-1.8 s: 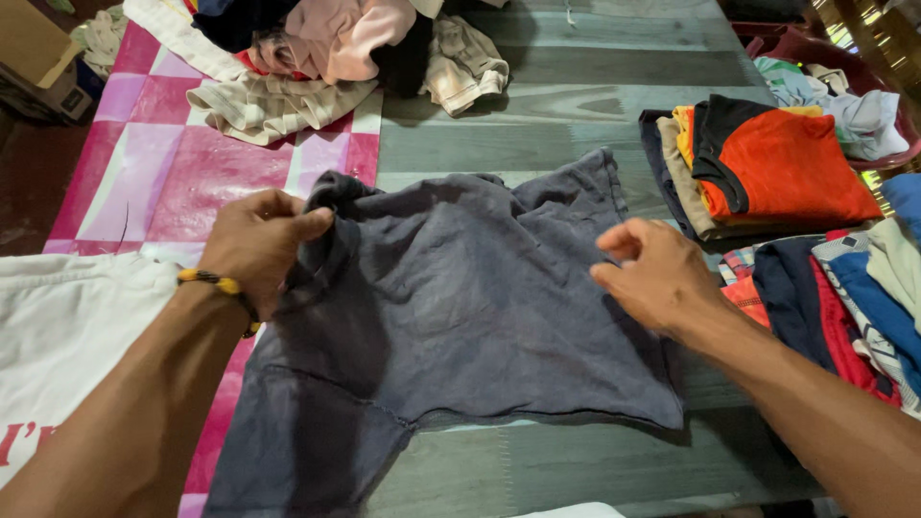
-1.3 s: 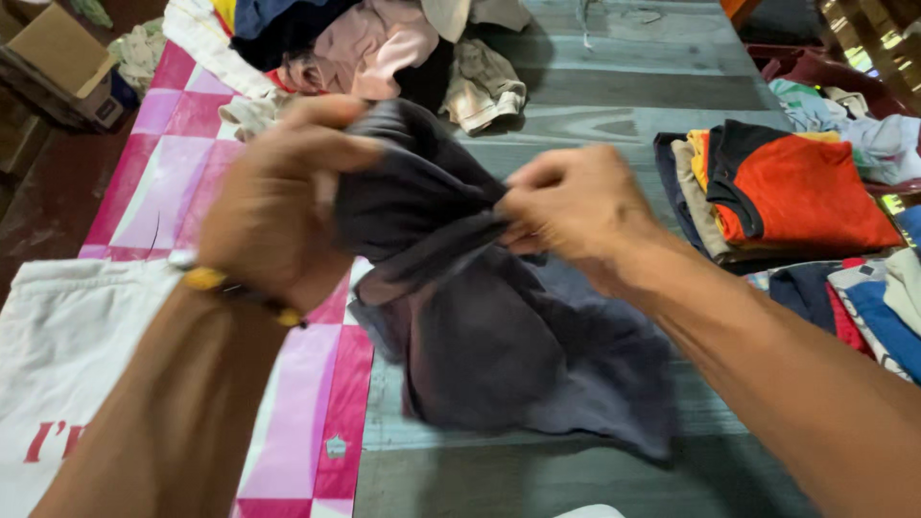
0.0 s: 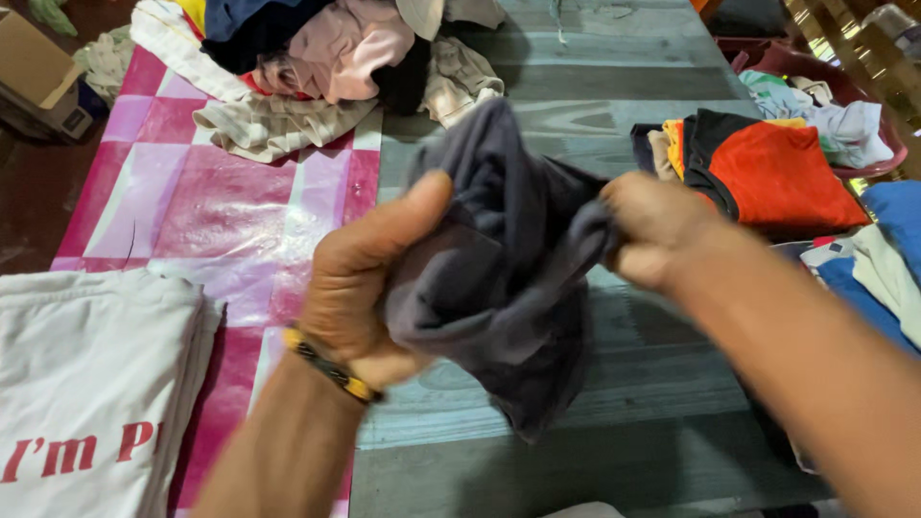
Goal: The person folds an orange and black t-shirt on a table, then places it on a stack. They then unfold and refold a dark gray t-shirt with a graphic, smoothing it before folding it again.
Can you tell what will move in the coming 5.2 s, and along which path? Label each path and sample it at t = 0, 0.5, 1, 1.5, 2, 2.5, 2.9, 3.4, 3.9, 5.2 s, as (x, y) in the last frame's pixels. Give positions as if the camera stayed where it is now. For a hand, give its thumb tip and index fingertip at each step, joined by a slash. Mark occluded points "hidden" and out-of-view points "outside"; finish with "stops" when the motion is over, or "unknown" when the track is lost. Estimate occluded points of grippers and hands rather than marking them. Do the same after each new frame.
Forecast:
dark gray graphic t-shirt: (504, 266) (502, 251) (492, 247) (462, 243) (471, 267) (460, 298) (455, 303) (462, 239) (428, 197) (487, 170)
left hand: (426, 176)/(502, 183) (405, 180)/(450, 170) (510, 104)/(532, 147) (450, 183)/(459, 144) (442, 170)/(467, 196) (500, 173)/(511, 178) (496, 153)/(478, 223) (355, 131)/(364, 160) (434, 7)/(422, 23) (331, 97)/(344, 101)
right hand: (594, 190)/(572, 184) (597, 158)/(581, 170) (483, 267)/(460, 251) (510, 126)/(501, 165) (562, 164)/(589, 181) (495, 192)/(476, 175) (474, 175)/(429, 207) (581, 96)/(543, 123) (551, 129)/(497, 128) (816, 75)/(739, 87)

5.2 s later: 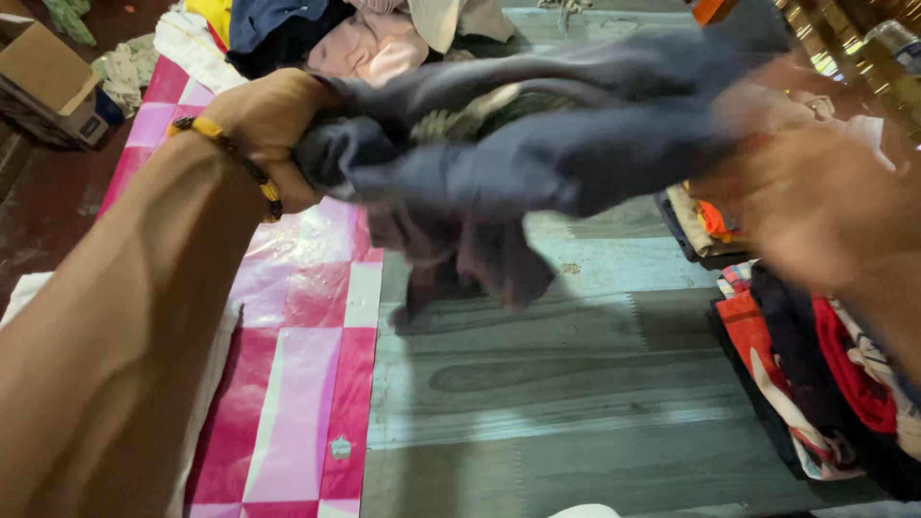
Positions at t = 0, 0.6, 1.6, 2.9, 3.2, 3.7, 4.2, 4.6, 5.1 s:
dark gray graphic t-shirt: (497, 165) (484, 230) (455, 280) (537, 186) (495, 142) (556, 186) (466, 285) (534, 248) (575, 280)
left hand: (348, 96)/(360, 101) (334, 137)/(363, 149) (504, 188)/(510, 185) (513, 220)/(517, 165) (573, 230)/(566, 169) (543, 179)/(538, 180) (425, 225)/(454, 234) (477, 128)/(531, 184) (515, 167)/(554, 201)
right hand: (813, 72)/(739, 85) (696, 199)/(661, 203) (475, 190)/(449, 199) (515, 172)/(493, 180) (494, 217)/(472, 212) (514, 186)/(464, 207) (517, 247)/(487, 266) (595, 158)/(567, 169) (615, 228)/(578, 233)

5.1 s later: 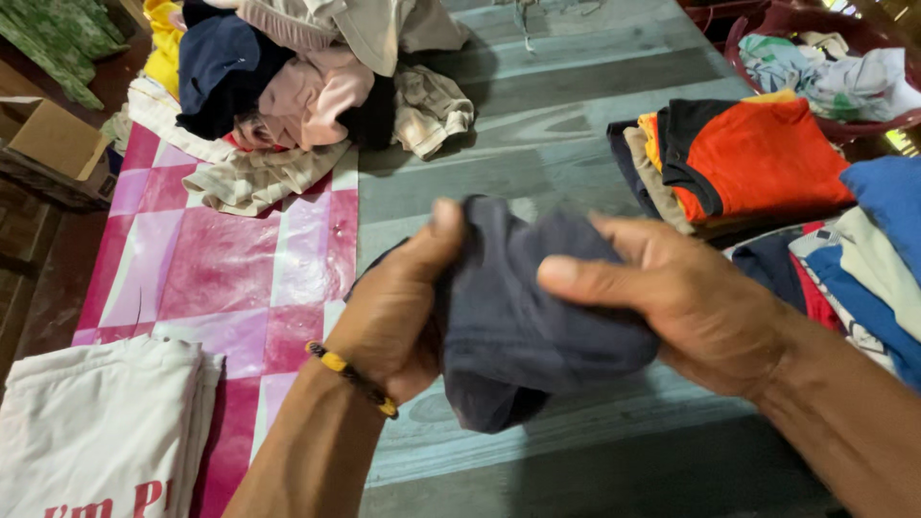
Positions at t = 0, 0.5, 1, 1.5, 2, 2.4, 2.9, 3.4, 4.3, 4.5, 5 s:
dark gray graphic t-shirt: (525, 317) (511, 305) (550, 257) (507, 300) (539, 287) (545, 313) (511, 286) (464, 263) (431, 324) (403, 332) (418, 310)
left hand: (446, 205)/(500, 229) (449, 184)/(471, 216) (433, 181)/(478, 193) (511, 235)/(523, 236) (503, 338)/(505, 250) (413, 358)/(400, 356) (311, 336)/(279, 334) (231, 204)/(233, 230) (393, 381)/(371, 368) (344, 288)/(349, 312) (359, 203)/(356, 212)
right hand: (551, 264)/(524, 266) (537, 294)/(544, 285) (674, 127)/(618, 147) (553, 301)/(523, 249) (577, 233)/(553, 242) (649, 185)/(633, 207) (741, 125)/(705, 142) (741, 129)/(719, 147) (475, 341)/(517, 345) (481, 317)/(515, 316) (527, 305)/(556, 298)

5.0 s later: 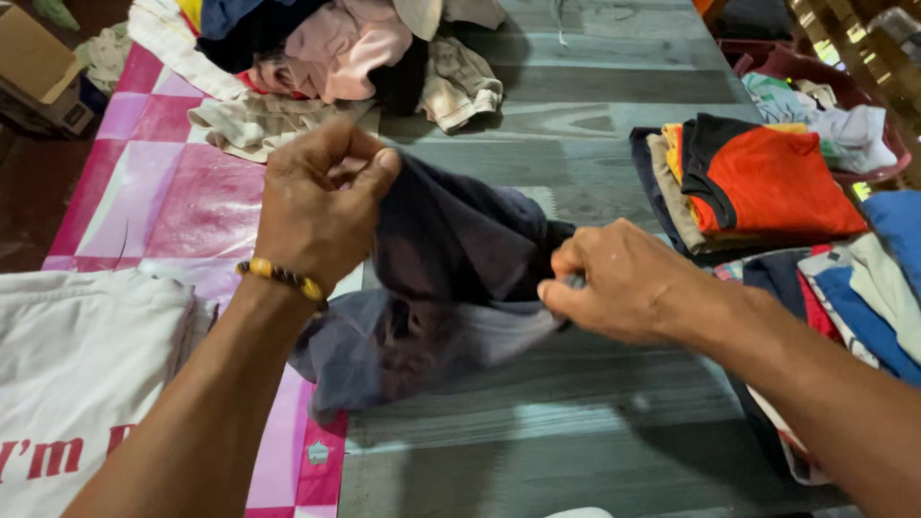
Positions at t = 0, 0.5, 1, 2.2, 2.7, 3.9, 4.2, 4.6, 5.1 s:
dark gray graphic t-shirt: (439, 281) (460, 311) (504, 294) (505, 325) (500, 273) (499, 235) (495, 265) (527, 257) (572, 275)
left hand: (396, 163)/(390, 172) (456, 226)/(412, 235) (510, 255)/(519, 229) (504, 255)/(524, 251) (429, 321)/(418, 288) (387, 151)/(377, 62) (337, 148)/(341, 129) (351, 53)/(333, 32) (493, 305)/(475, 291)
right hand: (547, 289)/(573, 287) (534, 318)/(537, 315) (541, 284)/(525, 288) (549, 249)/(540, 276) (566, 307)/(570, 255) (671, 265)/(670, 201) (618, 255)/(569, 199) (584, 159)/(548, 193) (597, 165)/(552, 207)

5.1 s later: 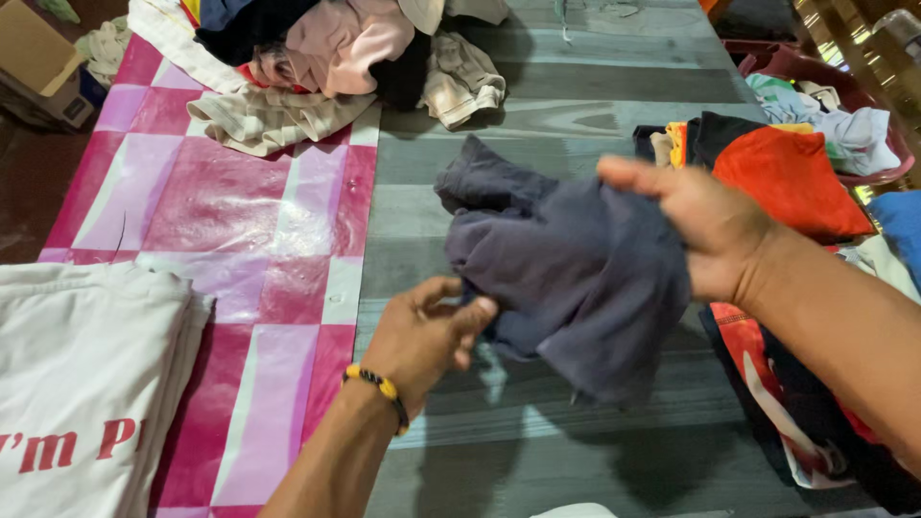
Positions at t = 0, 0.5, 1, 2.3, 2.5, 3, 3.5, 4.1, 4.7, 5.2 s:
dark gray graphic t-shirt: (576, 273) (527, 251) (535, 249) (587, 247) (576, 239) (590, 254) (535, 217) (499, 207) (514, 277) (464, 185)
left hand: (495, 303)/(476, 288) (392, 188)/(395, 212) (424, 207)/(438, 245) (530, 239)/(537, 242) (535, 176)/(557, 202) (557, 248)/(589, 244) (424, 189)/(449, 208) (227, 196)/(225, 200) (279, 259)/(308, 321) (160, 151)/(161, 171)
right hand: (602, 160)/(556, 203) (642, 177)/(583, 183) (612, 230)/(555, 222) (613, 173)/(568, 139) (619, 159)/(578, 167) (601, 149)/(561, 170) (647, 92)/(597, 114) (695, 101)/(650, 119) (685, 129)/(646, 152) (725, 106)/(687, 135)

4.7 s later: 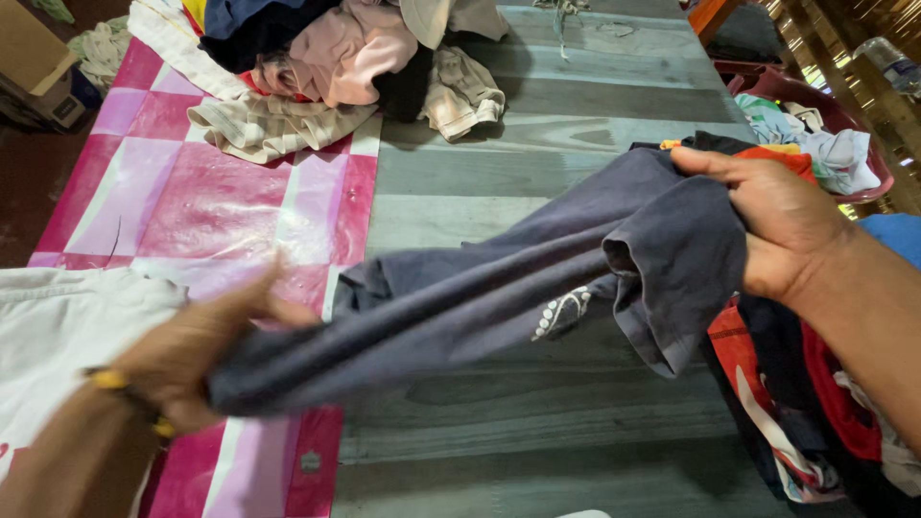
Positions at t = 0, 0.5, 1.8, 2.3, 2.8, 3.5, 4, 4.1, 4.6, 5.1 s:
dark gray graphic t-shirt: (511, 288) (465, 197) (446, 296) (432, 269) (440, 273) (435, 268) (451, 284) (459, 276) (465, 305) (454, 264)
left hand: (276, 266)/(304, 329) (161, 156)/(162, 176) (238, 250)/(303, 273) (233, 118)/(252, 129) (309, 320)/(262, 340) (222, 245)/(223, 265) (211, 225)/(216, 246) (222, 243)/(223, 266) (288, 330)/(283, 329) (247, 166)/(261, 141)
right hand: (677, 148)/(639, 169) (715, 128)/(679, 153) (674, 232)/(646, 239) (683, 148)/(623, 156) (562, 301)/(578, 312) (619, 320)/(626, 329) (628, 325)/(622, 340) (647, 256)/(612, 278) (659, 278)/(618, 288) (688, 151)/(652, 166)

